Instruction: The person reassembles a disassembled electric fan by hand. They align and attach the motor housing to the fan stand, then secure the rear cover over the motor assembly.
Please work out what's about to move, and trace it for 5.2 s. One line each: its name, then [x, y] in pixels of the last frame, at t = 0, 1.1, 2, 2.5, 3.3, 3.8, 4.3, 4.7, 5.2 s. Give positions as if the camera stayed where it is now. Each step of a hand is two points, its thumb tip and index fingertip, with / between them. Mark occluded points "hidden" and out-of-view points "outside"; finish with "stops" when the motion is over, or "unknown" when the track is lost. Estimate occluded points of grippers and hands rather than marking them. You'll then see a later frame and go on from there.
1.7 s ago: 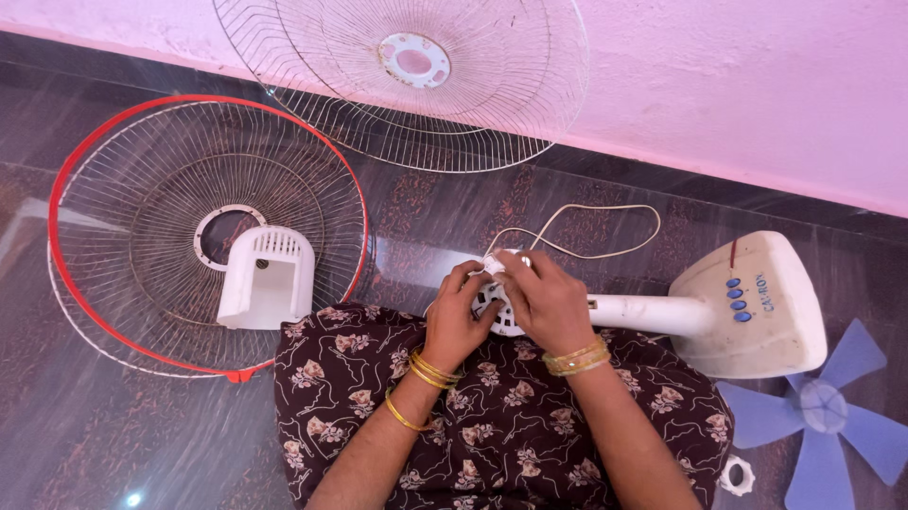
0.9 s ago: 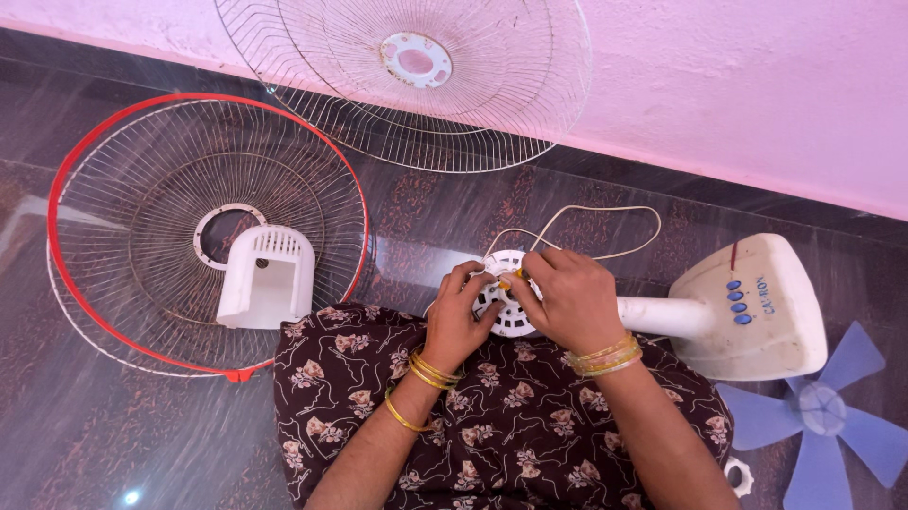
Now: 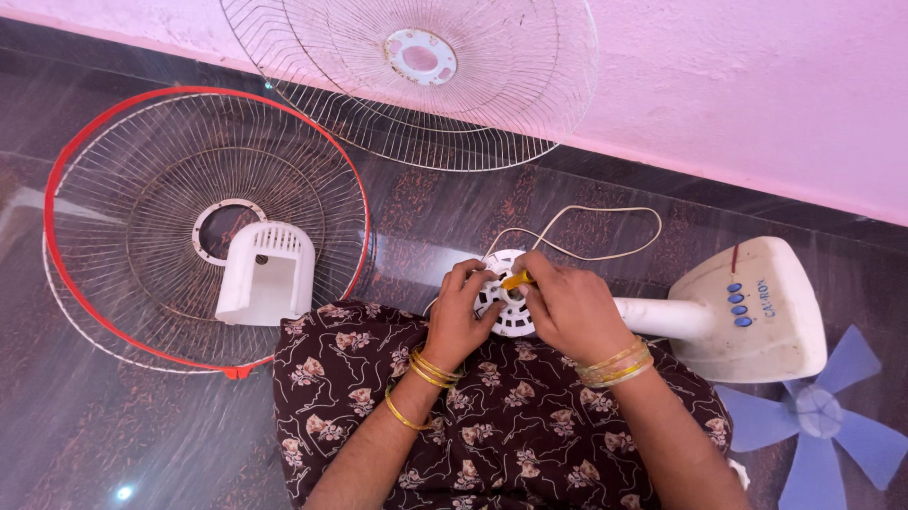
left hand: [503, 307]/[493, 276] [502, 309]/[497, 291] [504, 308]/[500, 292] [502, 306]/[492, 283] [492, 289]/[494, 275] [494, 291]/[494, 277] [498, 293]/[496, 274] [489, 290]/[492, 278] [491, 289]/[494, 274]
right hand: [524, 287]/[524, 267] [499, 266]/[538, 280] [525, 276]/[518, 253] [500, 274]/[532, 284] [511, 293]/[502, 256] [495, 279]/[526, 284] [496, 284]/[525, 284] [498, 291]/[516, 258] [491, 285]/[524, 282]

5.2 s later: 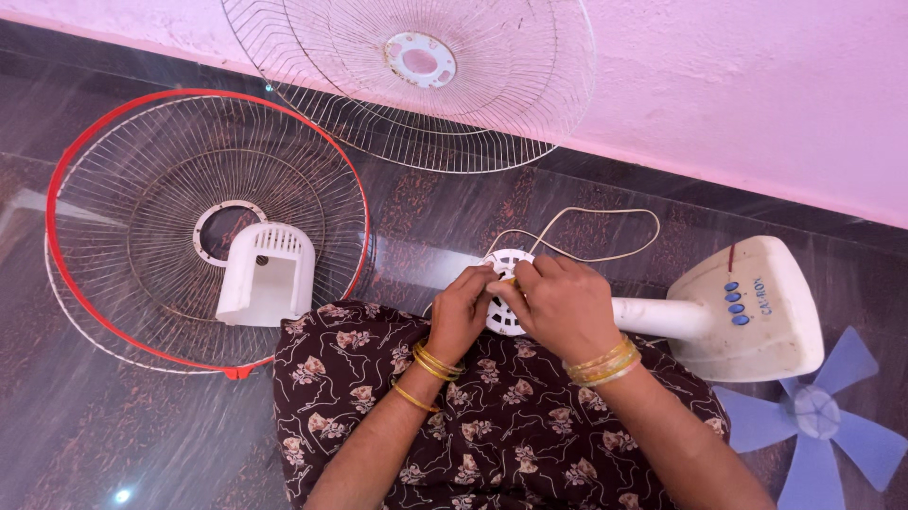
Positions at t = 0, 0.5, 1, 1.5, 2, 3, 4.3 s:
left hand: [491, 289]/[495, 274] [499, 299]/[493, 271] [490, 289]/[496, 275] [493, 293]/[494, 275] [485, 290]/[493, 278] [500, 295]/[494, 272] [512, 307]/[493, 270]
right hand: [491, 284]/[524, 281] [506, 285]/[523, 286] [522, 298]/[509, 272] [500, 277]/[526, 281] [526, 309]/[500, 283] [526, 303]/[514, 277] [530, 299]/[513, 270]

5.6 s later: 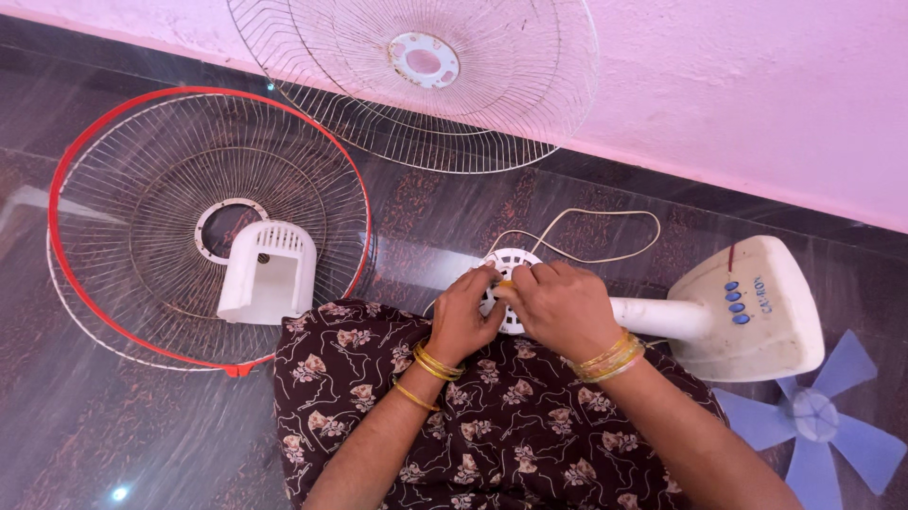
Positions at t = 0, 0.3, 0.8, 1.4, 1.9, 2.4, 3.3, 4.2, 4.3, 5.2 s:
right hand: [498, 289]/[529, 291] [495, 286]/[525, 286] [504, 296]/[527, 294] [530, 307]/[508, 275] [520, 285]/[522, 276] [494, 279]/[528, 284] [496, 277]/[528, 283] [522, 293]/[524, 280] [519, 295]/[525, 281] [525, 299]/[514, 277]

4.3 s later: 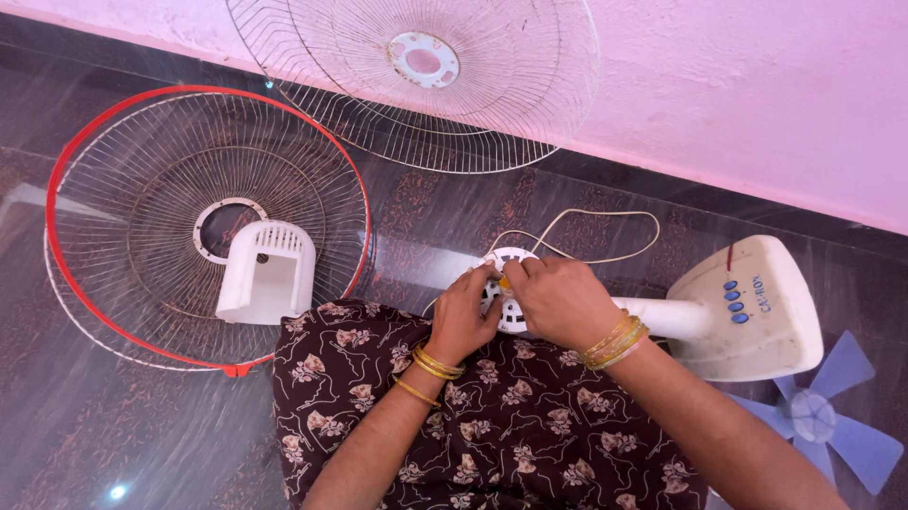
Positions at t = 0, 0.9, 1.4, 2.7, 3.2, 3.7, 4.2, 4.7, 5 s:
yellow screwdriver: [505, 282] [503, 285] [506, 283] [536, 272] [538, 277] [540, 270] [526, 256] stops
left hand: [500, 297]/[494, 268] [490, 290]/[497, 276] [505, 299]/[492, 264] [505, 301]/[491, 263] [503, 290]/[511, 267] [491, 287]/[503, 272] stops
right hand: [519, 294]/[524, 280] [524, 298]/[513, 276] [520, 289]/[521, 277] [551, 262]/[558, 260] [552, 279]/[547, 271] [601, 237]/[593, 234] [616, 206]/[611, 198] [598, 210]/[601, 203] [597, 217]/[605, 207]

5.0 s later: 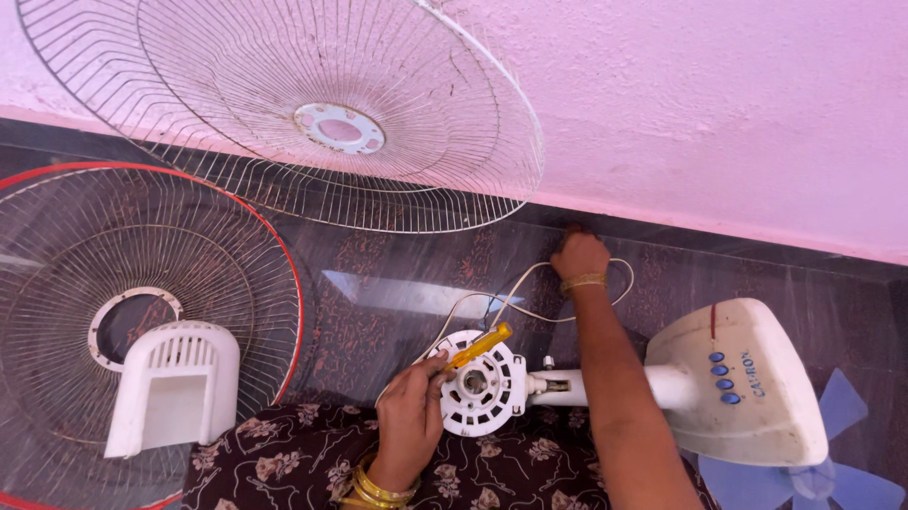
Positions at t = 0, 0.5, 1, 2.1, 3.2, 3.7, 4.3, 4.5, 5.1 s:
yellow screwdriver: [478, 347] [473, 346] [465, 339] [472, 353] [475, 358] [477, 358] [479, 361] [479, 361] [494, 374]
right hand: [563, 249]/[571, 237] [564, 255]/[560, 253] [498, 389]/[496, 381] [473, 413]/[474, 404] [480, 422]/[475, 413] [482, 431]/[472, 422] [483, 426]/[474, 419] [496, 411]/[496, 400] [512, 363]/[508, 362]

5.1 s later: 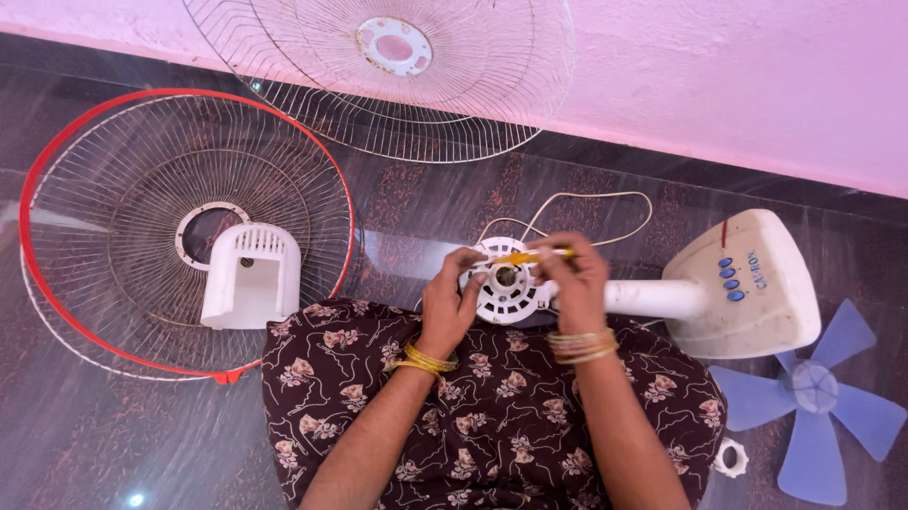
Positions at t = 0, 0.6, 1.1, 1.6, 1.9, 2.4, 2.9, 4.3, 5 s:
yellow screwdriver: [525, 258] [545, 294] [538, 290] [535, 291] [534, 291] [533, 291] [527, 291] [519, 283] hidden
left hand: [484, 271]/[474, 252] [502, 305]/[491, 285] [502, 306]/[493, 288] [502, 305]/[494, 288] [500, 304]/[495, 289] [499, 303]/[495, 291] [499, 303]/[495, 291] [500, 297]/[495, 289] [505, 303]/[495, 288]
right hand: [541, 248]/[538, 247] [561, 290]/[561, 284] [546, 287]/[549, 281] [541, 289]/[543, 282] [539, 289]/[542, 282] [538, 290]/[541, 282] [535, 292]/[536, 282] [503, 282]/[537, 290] [521, 304]/[512, 281]

